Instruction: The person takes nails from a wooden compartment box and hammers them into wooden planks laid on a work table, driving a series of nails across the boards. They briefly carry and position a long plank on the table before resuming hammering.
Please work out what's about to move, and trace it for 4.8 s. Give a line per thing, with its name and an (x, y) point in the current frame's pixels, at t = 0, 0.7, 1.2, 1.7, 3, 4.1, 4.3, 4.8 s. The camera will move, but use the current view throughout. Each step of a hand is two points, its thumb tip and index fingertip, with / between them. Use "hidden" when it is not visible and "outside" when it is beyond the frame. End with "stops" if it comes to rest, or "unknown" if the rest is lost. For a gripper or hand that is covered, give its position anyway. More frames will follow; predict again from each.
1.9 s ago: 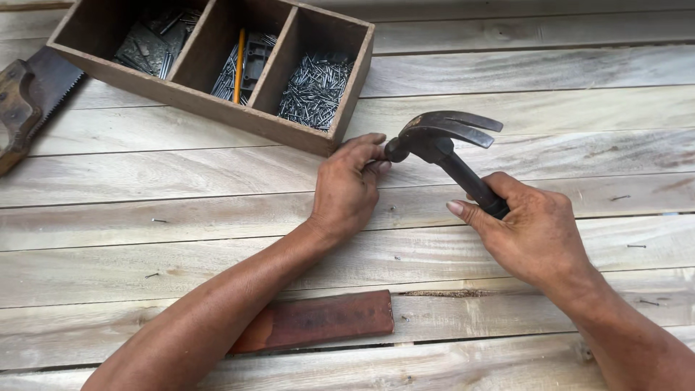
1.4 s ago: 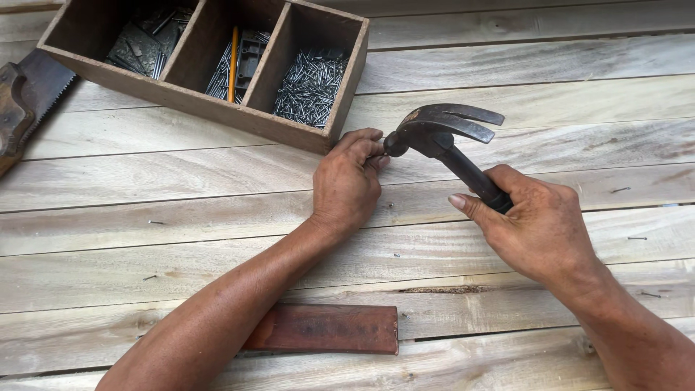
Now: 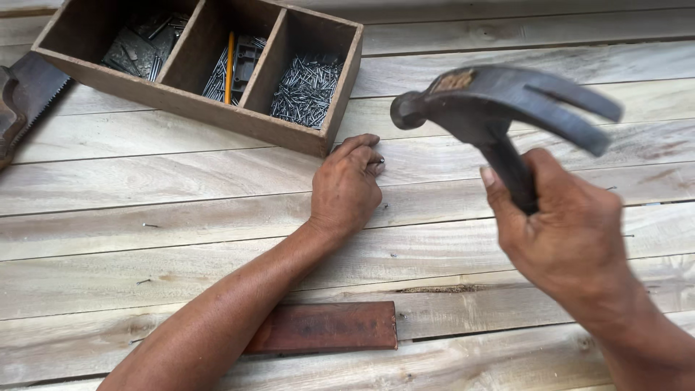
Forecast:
claw hammer: (494, 136) (452, 163) (461, 187) (606, 182) outside outside outside outside
wooden compartment box of nails: (212, 65) (212, 65) (211, 59) (365, 55) (670, 68) (629, 138) (641, 136) outside
left hand: (376, 164)/(376, 165) (372, 162)/(375, 164) (328, 137)/(313, 122) (466, 120)/(455, 101) (643, 182)/(624, 181) (539, 115)/(521, 117) (551, 108)/(541, 97) outside
right hand: (481, 183)/(498, 183) (470, 200)/(487, 202) (468, 230)/(487, 226) (597, 233)/(604, 235) outside outside outside outside

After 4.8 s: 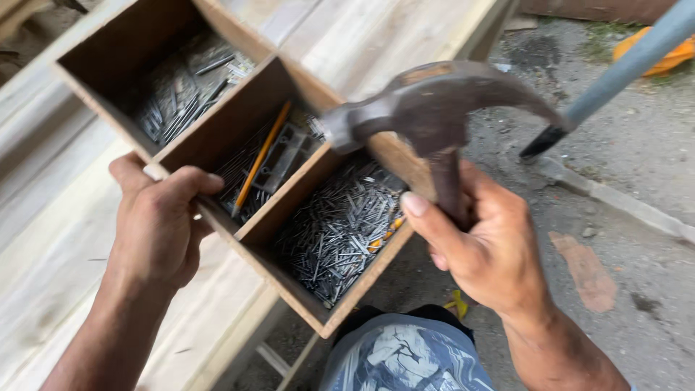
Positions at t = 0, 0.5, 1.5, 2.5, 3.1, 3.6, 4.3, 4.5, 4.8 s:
claw hammer: (443, 147) outside outside outside outside outside outside outside outside
wooden compartment box of nails: (250, 157) outside outside outside outside outside outside outside outside
left hand: (207, 172)/(162, 156) (571, 86)/(532, 42) outside outside outside outside outside outside/(78, 1) (54, 5)/(89, 39)
right hand: (413, 203)/(414, 188) outside outside outside outside outside outside outside outside

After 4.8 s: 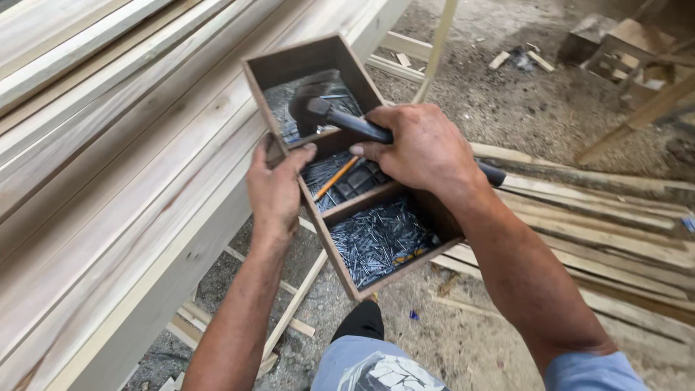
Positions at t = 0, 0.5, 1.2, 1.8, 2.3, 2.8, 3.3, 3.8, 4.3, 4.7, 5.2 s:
claw hammer: (356, 125) (307, 12) outside outside outside outside outside outside outside outside hidden
wooden compartment box of nails: (347, 172) (314, 54) outside outside outside outside outside outside outside hidden hidden
stack of long planks: (103, 49) (103, 49) (103, 49) (103, 49) outside (272, 5) outside outside outside outside outside
left hand: (309, 151)/(274, 133) (254, 65)/(216, 74) (202, 10)/(184, 18) (242, 25)/(230, 33) outside/(235, 4) outside outside outside outside outside outside
right hand: (357, 153)/(369, 130) (316, 44)/(312, 15) (296, 9)/(300, 5) outside outside outside outside outside outside outside outside

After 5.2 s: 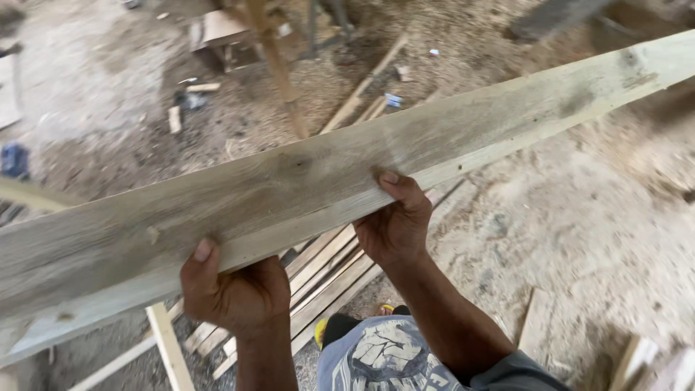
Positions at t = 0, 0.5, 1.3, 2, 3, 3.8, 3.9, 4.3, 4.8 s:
stack of long planks: (304, 190) (546, 138) outside outside (680, 18) outside outside outside hidden
left hand: (204, 252)/(209, 230) (443, 140)/(452, 122) outside outside (636, 30)/(627, 33) (677, 23)/(659, 40) (694, 13)/(676, 24) outside (434, 129)/(401, 130)
right hand: (390, 180)/(373, 169) (619, 171)/(606, 142) outside outside outside outside/(682, 37) (693, 21)/(681, 30) outside (422, 116)/(406, 111)

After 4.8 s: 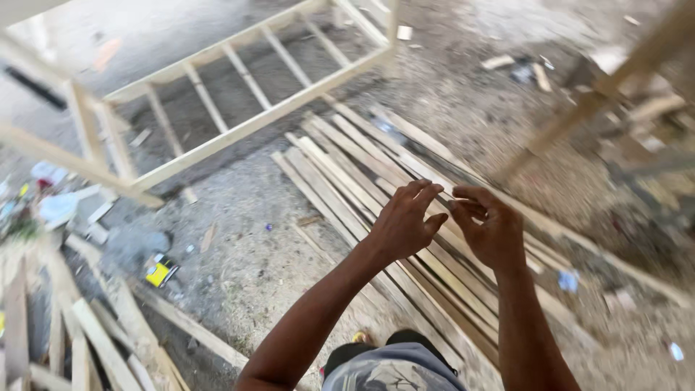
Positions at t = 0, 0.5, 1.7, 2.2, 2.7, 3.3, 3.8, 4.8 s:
claw hammer: (33, 87) (33, 87) outside outside outside outside (239, 5) (229, 7)
left hand: (444, 219)/(439, 186) (244, 68)/(244, 66) outside outside outside outside outside outside
right hand: (454, 202)/(458, 187) (234, 53)/(227, 41) outside outside outside outside outside outside

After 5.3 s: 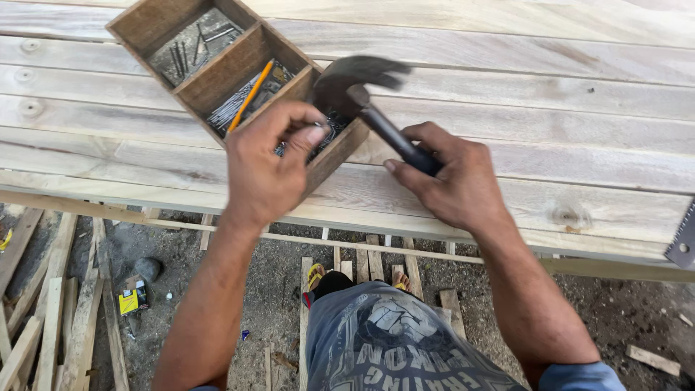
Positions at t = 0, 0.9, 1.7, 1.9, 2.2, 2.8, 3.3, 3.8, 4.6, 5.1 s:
claw hammer: (378, 119) (538, 198) (555, 222) (554, 220) (558, 218) (519, 216) (526, 207) (541, 196) (504, 212) (554, 212)
small steel nail: (319, 126) (456, 193) stops
left hand: (323, 125)/(326, 119) (454, 197)/(455, 191) (450, 202)/(457, 196) (452, 199)/(454, 199) (451, 200)/(454, 200) (477, 236)/(436, 170) (461, 254)/(426, 172) (458, 243)/(422, 163) (461, 250)/(426, 172) (460, 252)/(422, 174)
right hand: (393, 167)/(403, 153) (553, 225)/(568, 232) (576, 254)/(585, 254) (568, 249)/(576, 247) (569, 245)/(580, 240) (538, 248)/(552, 236) (536, 212)/(541, 206) (557, 210)/(564, 201) (529, 228)/(538, 224) (572, 211)/(577, 207)

